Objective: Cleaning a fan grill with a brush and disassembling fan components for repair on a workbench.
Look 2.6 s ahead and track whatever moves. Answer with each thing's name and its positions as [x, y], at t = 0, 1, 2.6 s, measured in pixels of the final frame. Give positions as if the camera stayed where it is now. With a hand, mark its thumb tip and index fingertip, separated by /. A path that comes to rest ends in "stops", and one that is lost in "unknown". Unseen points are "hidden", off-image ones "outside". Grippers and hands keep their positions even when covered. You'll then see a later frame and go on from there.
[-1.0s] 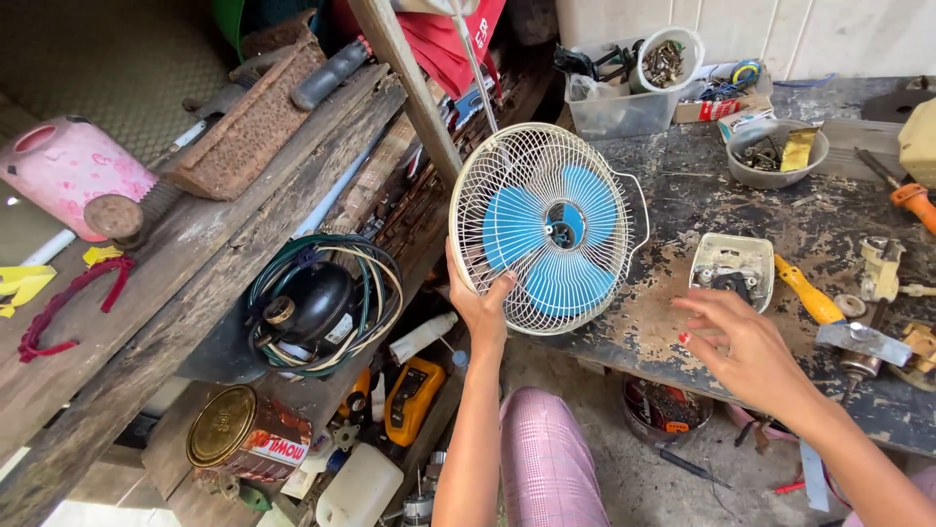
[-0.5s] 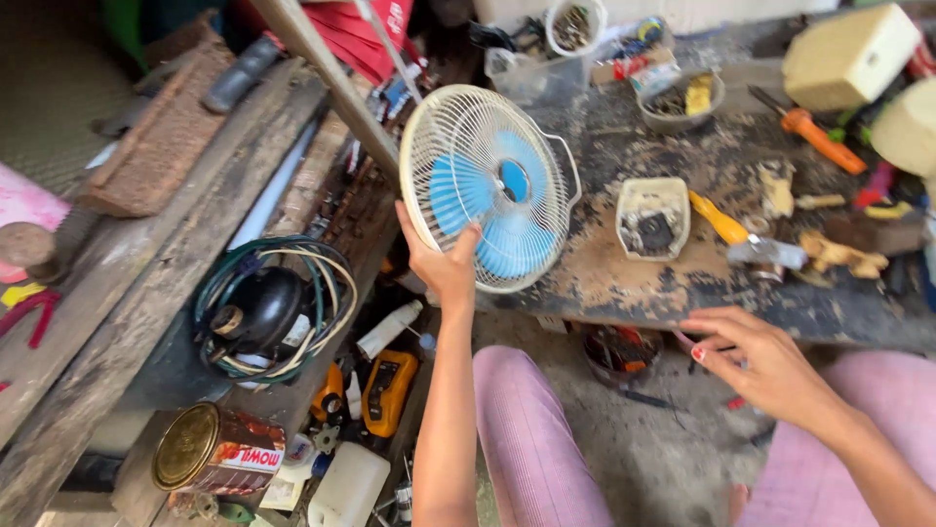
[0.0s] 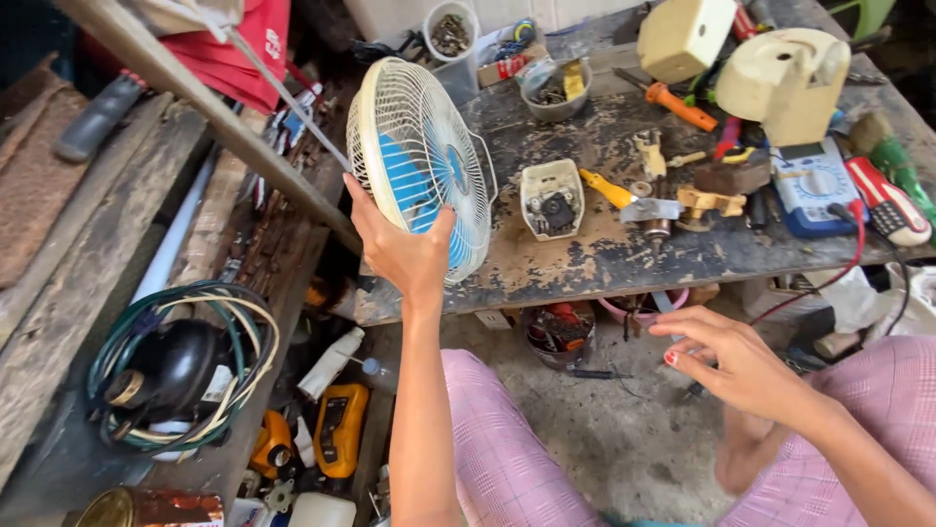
white wire fan grill with blue blades: [420, 170] [494, 156] [435, 196]
left hand: [441, 206]/[343, 176] [522, 214]/[534, 167] [419, 261]/[425, 227]
right hand: [672, 354]/[649, 332] [806, 105]/[878, 55] [790, 128]/[810, 111]

